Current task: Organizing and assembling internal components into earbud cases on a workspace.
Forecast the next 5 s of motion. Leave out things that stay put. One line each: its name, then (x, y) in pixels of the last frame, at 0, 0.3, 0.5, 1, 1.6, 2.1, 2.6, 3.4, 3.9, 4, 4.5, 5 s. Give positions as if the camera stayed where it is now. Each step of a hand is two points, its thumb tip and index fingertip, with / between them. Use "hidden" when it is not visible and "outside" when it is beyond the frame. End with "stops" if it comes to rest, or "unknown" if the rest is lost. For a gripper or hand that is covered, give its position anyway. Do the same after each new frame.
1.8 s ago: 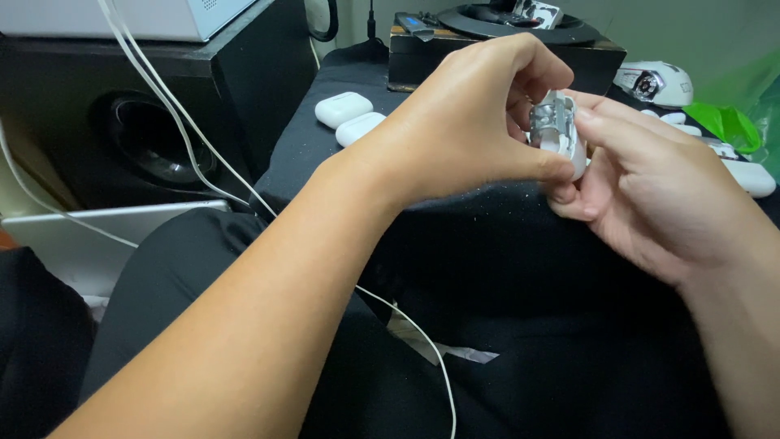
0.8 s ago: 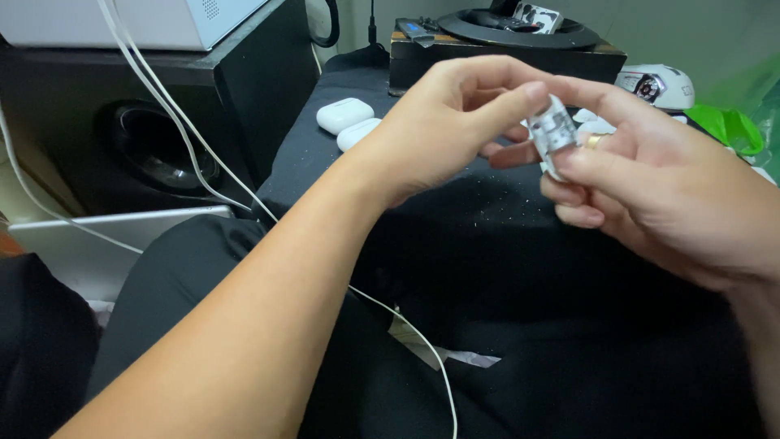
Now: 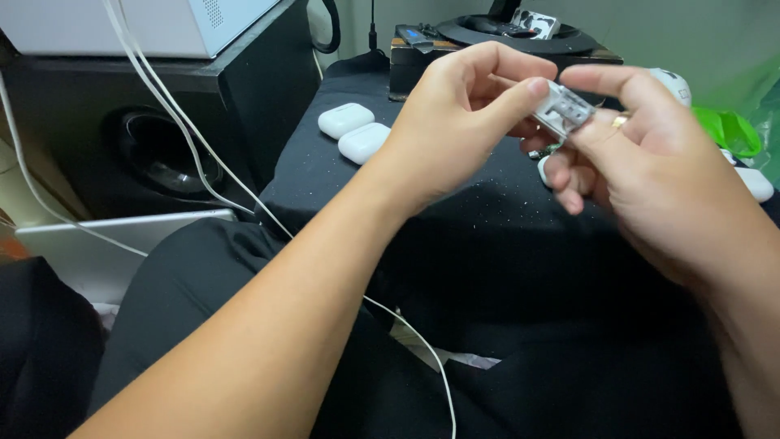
white earbud case body: (555, 117) (547, 136) (548, 141) (576, 149) (569, 135) (643, 116) (655, 138) (615, 138) (683, 117) (673, 119) (644, 124) (594, 144)
grey hinged case insert: (563, 109) (553, 121) (551, 119) (594, 120) (578, 103) (652, 78) (656, 101) (608, 100) (681, 79) (672, 83) (650, 88) (627, 93)
white double-domed lid liner: hidden hidden hidden hidden hidden (489, 114) (463, 109) (507, 132) (507, 152) (499, 163) (498, 174) (597, 112)
left hand: (546, 87)/(553, 80) (541, 99)/(545, 99) (530, 96)/(545, 99) (571, 103)/(559, 122) (554, 77)/(519, 128) (449, 111)/(461, 102) (461, 109)/(447, 83) (491, 106)/(505, 93) (511, 154)/(511, 149) (515, 174)/(504, 160) (484, 166)/(496, 173) (557, 125)/(574, 120)
right hand: (578, 122)/(568, 80) (541, 122)/(533, 124) (553, 131)/(527, 126) (614, 81)/(544, 129) (591, 108)/(578, 97) (666, 82)/(649, 70) (664, 100)/(640, 90) (623, 98)/(608, 92) (707, 87)/(695, 74) (702, 96)/(688, 71) (658, 119)/(661, 68) (585, 143)/(585, 87)

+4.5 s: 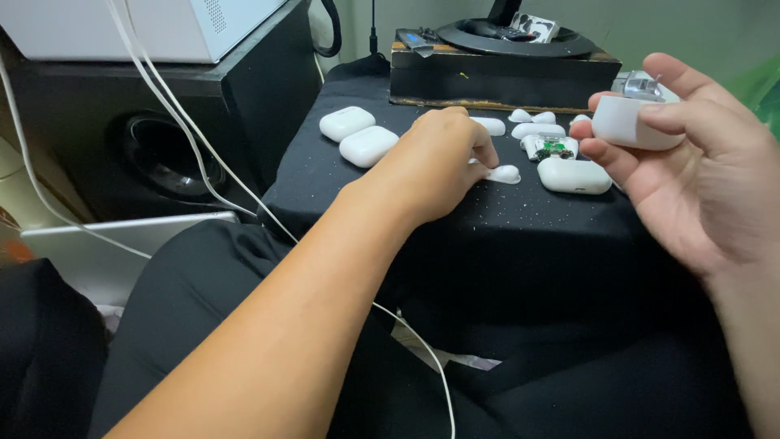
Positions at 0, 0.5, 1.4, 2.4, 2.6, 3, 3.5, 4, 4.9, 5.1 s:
white earbud case body: (636, 123) (587, 143) (580, 147) (594, 138) (589, 143) (565, 148) (571, 156) (585, 143) (561, 137) (556, 141)
grey hinged case insert: (641, 88) (619, 93) (578, 102) (606, 108) hidden hidden hidden hidden hidden hidden
white double-domed lid liner: (495, 173) (590, 111) (593, 113) (601, 111) (596, 116) hidden hidden hidden hidden hidden
white earbud case lid: (489, 127) hidden hidden (492, 132) (492, 132) (572, 110) (559, 134) (582, 122) (555, 96) (550, 99)
left hand: (481, 166)/(493, 172) (550, 124)/(566, 119) (579, 123)/(562, 88) (466, 128)/(486, 111) (487, 135)/(485, 115) (567, 117)/(571, 90) (584, 144)/(579, 104) (593, 135)/(593, 99) (538, 93)/(545, 91) (528, 90)/(537, 99)
right hand: (649, 118)/(652, 68) (578, 142)/(578, 87) (595, 128)/(566, 81) (584, 124)/(589, 90) (601, 112)/(593, 95) (567, 151)/(556, 98) (588, 88)/(566, 107) (590, 92)/(583, 94) (576, 112)/(551, 100) (573, 116)/(542, 100)

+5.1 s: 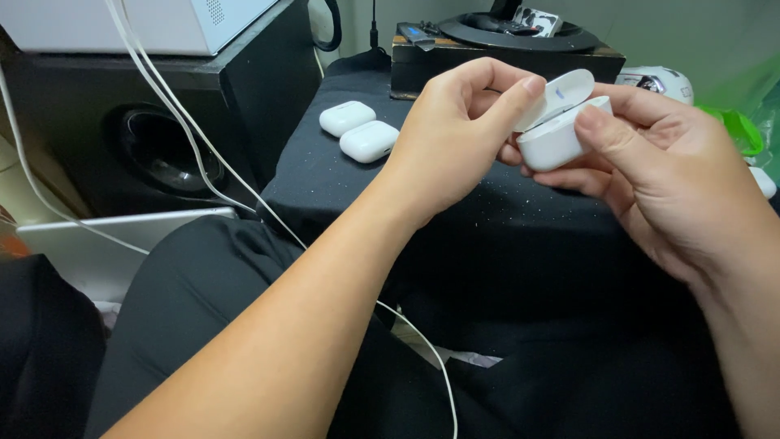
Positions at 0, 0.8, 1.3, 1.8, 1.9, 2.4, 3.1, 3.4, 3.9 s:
white earbud case body: (562, 139) (569, 121) (574, 116) (425, 114) (426, 114) (414, 112) stops
closed white earbud case: (369, 141) (369, 141) (369, 141) (369, 141) (369, 141) (382, 139) (377, 143) (377, 143) (386, 143)
left hand: (535, 87)/(543, 97) (572, 149)/(570, 101) (578, 152)/(573, 98) (425, 131)/(399, 92) (417, 128)/(401, 107) (389, 153)/(375, 132) (366, 105)/(367, 94) (412, 111)/(397, 108) (403, 138)/(385, 133)
right hand: (580, 114)/(548, 98) (582, 111)/(554, 102) (582, 116)/(557, 107) (589, 117)/(573, 100) (586, 123)/(565, 105) (575, 124)/(555, 111) (578, 121)/(558, 110) (581, 120)/(560, 109) (604, 121)/(583, 108)

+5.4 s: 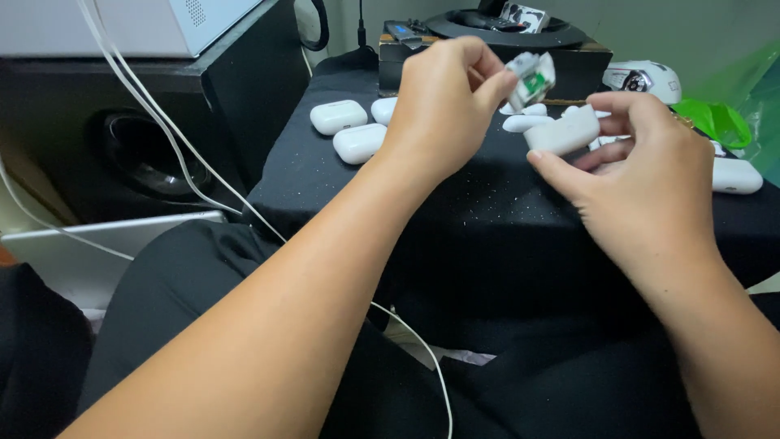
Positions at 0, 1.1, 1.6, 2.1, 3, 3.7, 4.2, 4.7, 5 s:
white earbud case body: (563, 132) (563, 111) (562, 114) (551, 111) (564, 114) (628, 124) (570, 145) (567, 150) (557, 131)
case insert with green circuit board: (530, 79) (554, 91) (557, 107) (555, 105) (595, 91) (698, 85) (597, 120) (589, 118) (596, 118)
white double-domed lid liner: (524, 110) (524, 110) (524, 110) hidden hidden hidden (517, 74) (569, 128) (569, 123)
left hand: (511, 75)/(499, 96) (545, 98)/(531, 120) (522, 75)/(516, 81) (536, 73)/(536, 83) (535, 64)/(547, 97) (504, 111)/(510, 112) (521, 71)/(511, 55) (571, 115)/(556, 89) (608, 143)/(587, 79)
right hand: (535, 159)/(588, 107) (536, 143)/(591, 79) (569, 126)/(557, 75) (570, 106)/(533, 92) (583, 96)/(535, 103) (669, 71)/(574, 91) (623, 100)/(550, 102) (596, 103)/(546, 103) (609, 105)/(541, 109)

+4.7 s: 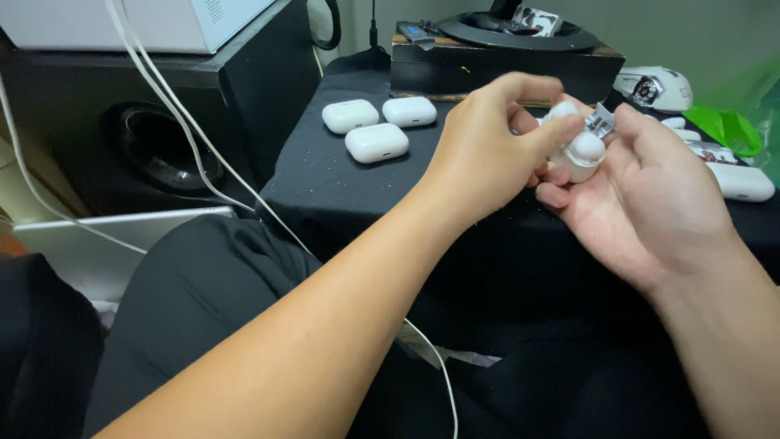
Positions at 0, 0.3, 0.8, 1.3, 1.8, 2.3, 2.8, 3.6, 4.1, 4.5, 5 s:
white earbud case body: (575, 154) (564, 135) (573, 143) (602, 136) (617, 127) (565, 151) (595, 140) (616, 104) (574, 121) (558, 141) (567, 170)
case insert with green circuit board: (600, 122) (603, 122) (610, 123) (615, 120) (629, 114) hidden hidden hidden hidden hidden hidden
white double-domed lid liner: (576, 132) (577, 127) (584, 135) (611, 134) hidden hidden hidden hidden hidden hidden hidden
white earbud case lid: (538, 127) (538, 127) (538, 127) (538, 127) (538, 135) (595, 138) (598, 118) (625, 90) (581, 89) (568, 94) (574, 129)
left hand: (579, 119)/(565, 93) (616, 147)/(596, 84) (614, 175)/(591, 76) (611, 142)/(595, 70) (510, 129)/(537, 113) (553, 130)/(597, 122) (572, 117)/(600, 82) (583, 77)/(605, 52) (570, 91)/(557, 101) (547, 74)/(534, 136) (574, 109)/(537, 139)
right hand: (605, 108)/(554, 107) (618, 110)/(549, 113) (622, 104)/(571, 86) (615, 106)/(596, 101) (597, 144)/(602, 96) (565, 166)/(559, 147) (585, 112)/(573, 89) (591, 97)/(589, 34) (585, 103)/(575, 97) (577, 123)/(570, 82) (584, 121)/(567, 140)

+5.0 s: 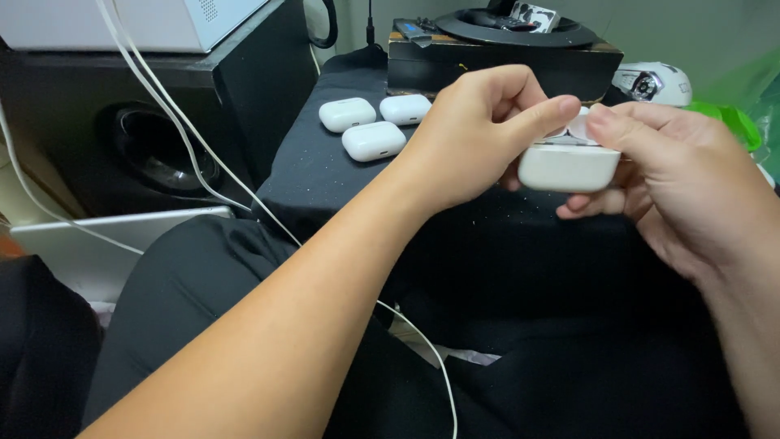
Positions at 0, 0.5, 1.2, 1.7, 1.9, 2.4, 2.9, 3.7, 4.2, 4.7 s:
white earbud case body: (568, 167) (554, 144) (560, 144) (539, 134) (466, 126) (449, 133) (437, 136) stops
white earbud case lid: (575, 126) (566, 103) (565, 123) (541, 118) hidden hidden hidden hidden hidden hidden
white earbud case body: hidden hidden hidden hidden hidden hidden (647, 166) (647, 135) (608, 119) (617, 110)
case insert with dark circuit board: hidden hidden hidden hidden hidden hidden (623, 144) (602, 126) (591, 91) (615, 85)
left hand: (575, 105)/(538, 136) (546, 79)/(537, 108) (560, 171)/(568, 124) (546, 165)/(536, 119) (477, 146)/(451, 116) (460, 148)/(424, 140) (561, 117)/(570, 129) (581, 110)/(581, 123) (572, 75)/(570, 93) (596, 86)/(586, 103)
right hand: (586, 117)/(568, 136) (556, 141)/(543, 105) (563, 136)/(549, 136) (574, 123)/(558, 115) (571, 130)/(564, 119) (574, 134)/(562, 128) (614, 167)/(684, 136) (613, 154)/(689, 98) (578, 148)/(660, 79) (581, 133)/(669, 70)

